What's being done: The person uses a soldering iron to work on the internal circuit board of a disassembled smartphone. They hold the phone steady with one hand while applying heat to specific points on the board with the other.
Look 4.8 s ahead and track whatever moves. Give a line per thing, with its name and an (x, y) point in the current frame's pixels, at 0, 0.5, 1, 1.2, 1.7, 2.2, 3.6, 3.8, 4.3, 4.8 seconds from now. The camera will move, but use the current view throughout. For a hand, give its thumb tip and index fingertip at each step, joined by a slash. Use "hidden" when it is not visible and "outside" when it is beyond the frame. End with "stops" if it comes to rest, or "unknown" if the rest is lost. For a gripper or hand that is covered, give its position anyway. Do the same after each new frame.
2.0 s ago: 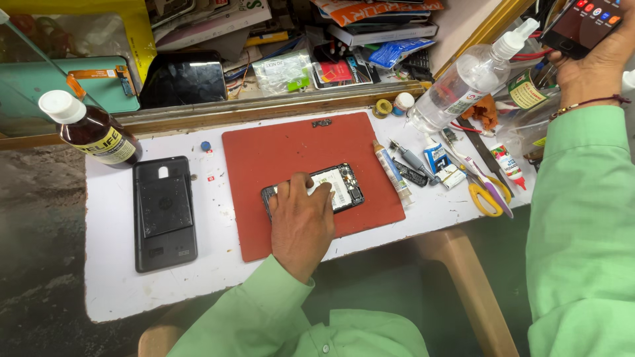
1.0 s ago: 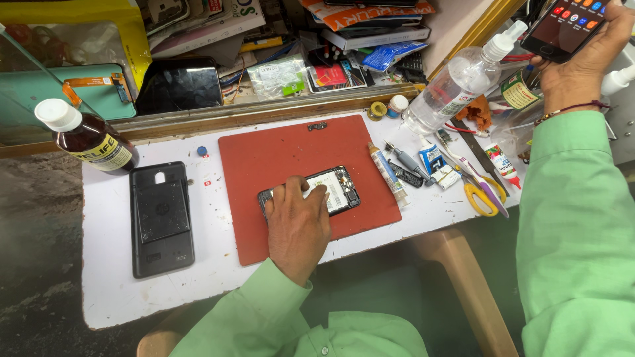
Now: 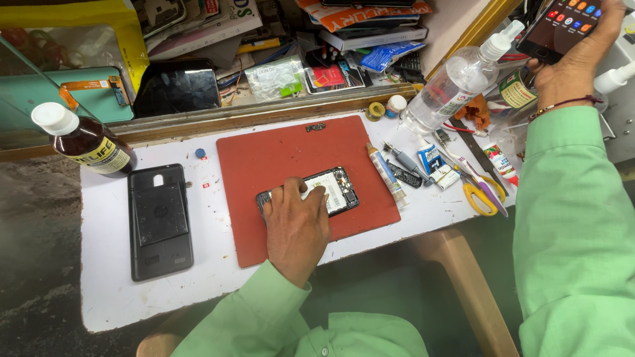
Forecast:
black working smartphone: (561, 28) (564, 25) (559, 23) (560, 23) (553, 27) (551, 27) (520, 42) (526, 41) (541, 34) (543, 33)
right hand: outside/(576, 1) (612, 4)/(574, 1) (573, 39)/(561, 10) (561, 44)/(564, 10) (572, 42)/(558, 9) (552, 45)/(558, 11) (523, 45)/(521, 27) (527, 49)/(523, 30) (558, 37)/(536, 23) (561, 33)/(540, 20)

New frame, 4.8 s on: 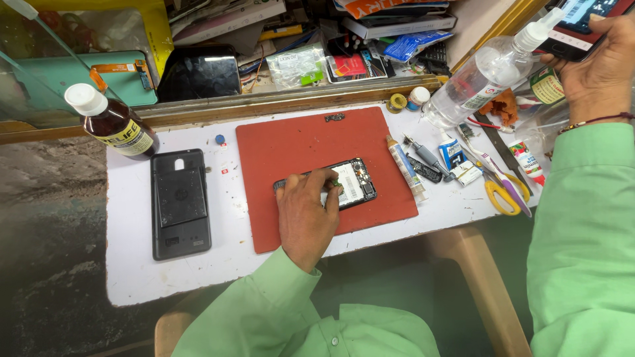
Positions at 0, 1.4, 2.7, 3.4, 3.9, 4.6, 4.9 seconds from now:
disassembled smartphone: (325, 189) (325, 189) (325, 189) (333, 183) (342, 187) (337, 198) (337, 198)
small green circuit board: (334, 184) (334, 185) (341, 182) (363, 170) (363, 187) stops
left hand: (337, 190)/(334, 179) (337, 191)/(334, 179) (341, 182)/(339, 172) (356, 170)/(354, 158) (346, 167)/(345, 162) (323, 206)/(320, 198) (362, 272)/(364, 264)
right hand: (600, 25)/(577, 11) (602, 26)/(580, 9) (527, 42)/(524, 28) (440, 199)/(436, 190) (390, 174)/(389, 161) (558, 176)/(555, 172) (567, 194)/(563, 194)

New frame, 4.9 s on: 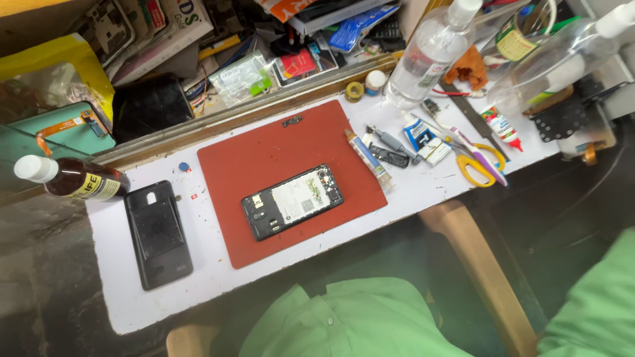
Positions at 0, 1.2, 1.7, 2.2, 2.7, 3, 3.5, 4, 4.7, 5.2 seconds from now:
grey soldering iron: hidden hidden hidden hidden hidden hidden (418, 255) (385, 216) (383, 211) (374, 215)
left hand: (288, 309)/(284, 304) (288, 297)/(285, 286) (291, 291)/(291, 280) (296, 281)/(293, 282) (295, 286)/(292, 283) (295, 292)/(293, 283) (287, 279)/(283, 270) (284, 214)/(280, 209) (305, 186)/(303, 183) (309, 205)/(304, 187)
right hand: (539, 180)/(536, 179) (391, 206)/(390, 203) (475, 191)/(476, 186) (549, 157)/(554, 150) (570, 176)/(581, 166) (534, 220)/(546, 207) (403, 251)/(409, 237) (387, 206)/(381, 206) (372, 211)/(372, 199) (365, 215)/(365, 202)

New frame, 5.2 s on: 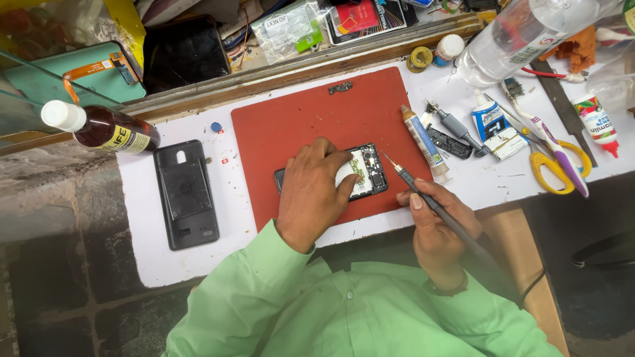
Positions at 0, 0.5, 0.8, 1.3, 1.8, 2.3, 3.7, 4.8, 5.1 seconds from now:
small green circuit board: (357, 172) (355, 169) (353, 166) (351, 164) (350, 164) (355, 170) (349, 165) (351, 163) (352, 158)
grey soldering iron: (429, 199) (425, 199) (424, 196) (426, 199) (425, 199) (426, 197) (397, 170) (396, 170) (389, 170)
left hand: (354, 179)/(350, 158) (354, 172)/(351, 161) (352, 163)/(348, 154) (361, 153)/(352, 159) (358, 154)/(351, 159) (356, 173)/(336, 161) (344, 160)/(343, 154) stops
right hand: (417, 199)/(420, 183) (410, 195)/(413, 177) (413, 193)/(413, 173) (412, 195)/(412, 177) (413, 195)/(413, 176) (413, 195)/(413, 176) (387, 162)/(379, 153) (386, 160)/(379, 149) (383, 164)/(373, 151)

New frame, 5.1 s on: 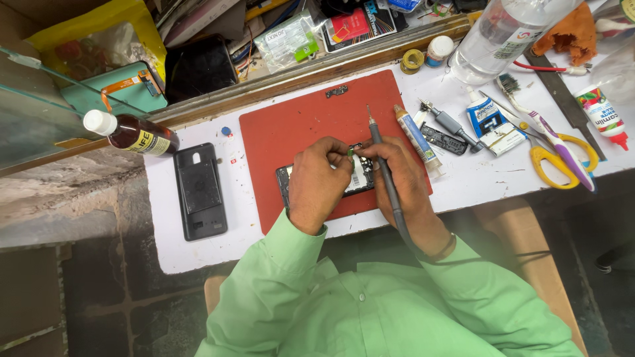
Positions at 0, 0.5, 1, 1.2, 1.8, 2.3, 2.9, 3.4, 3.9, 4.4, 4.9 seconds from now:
small green circuit board: (351, 159) (350, 160) (351, 163) (351, 163) (345, 162) (344, 168) stops
grey soldering iron: (384, 169) (396, 165) (399, 166) (397, 166) (391, 170) (414, 174) (405, 182) (403, 180) (397, 151) stops
left hand: (347, 158)/(345, 153) (347, 155)/(344, 151) (346, 154)/(342, 154) (346, 152)/(344, 154) (339, 157)/(337, 154) (336, 161)/(332, 157) (331, 158)/(332, 157) (329, 154)/(332, 153) (332, 157)/(334, 158) stops
right hand: (379, 163)/(366, 150) (390, 161)/(381, 148) (392, 163)/(385, 152) (385, 160)/(382, 151) (361, 181)/(378, 153) (363, 189)/(401, 164) (354, 194)/(389, 179) (361, 184)/(386, 176) (350, 156)/(379, 124) (349, 152)/(380, 120) (349, 156)/(378, 126)

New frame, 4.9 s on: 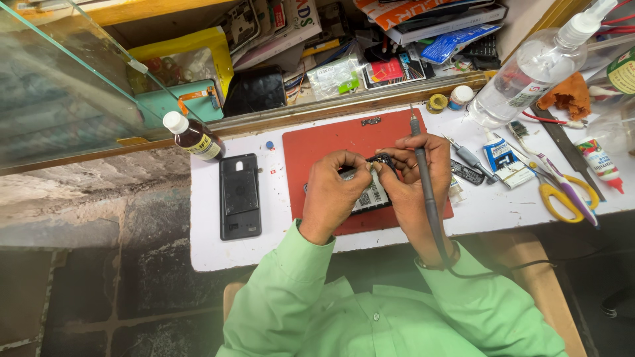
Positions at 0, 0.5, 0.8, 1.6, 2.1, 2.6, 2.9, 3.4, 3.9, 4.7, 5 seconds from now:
small green circuit board: (372, 176) (372, 177) (371, 176) (370, 172) (372, 173) (371, 174) (373, 173) (374, 174) (375, 174) (380, 187) (380, 187)
grey soldering iron: (423, 167) (425, 168) (426, 168) (430, 168) (428, 167) (426, 170) (425, 170) (424, 170) (425, 172) (420, 189) (428, 189)
left hand: (367, 166)/(367, 170) (369, 164)/(368, 167) (368, 163)/(368, 166) (368, 157)/(368, 162) (368, 160)/(369, 166) (366, 161)/(368, 164) (368, 159)/(368, 163) (372, 161)/(371, 163) (370, 159)/(371, 164) (376, 177)/(371, 167) (358, 221)/(346, 172)
right hand: (380, 167)/(408, 142) (382, 165)/(413, 144) (384, 164)/(413, 143) (393, 162)/(418, 144) (384, 162)/(416, 140) (383, 162)/(413, 142) (383, 161)/(412, 143) (383, 160)/(413, 143) (383, 160)/(413, 146) (410, 180)/(415, 166) (419, 174)/(421, 166)

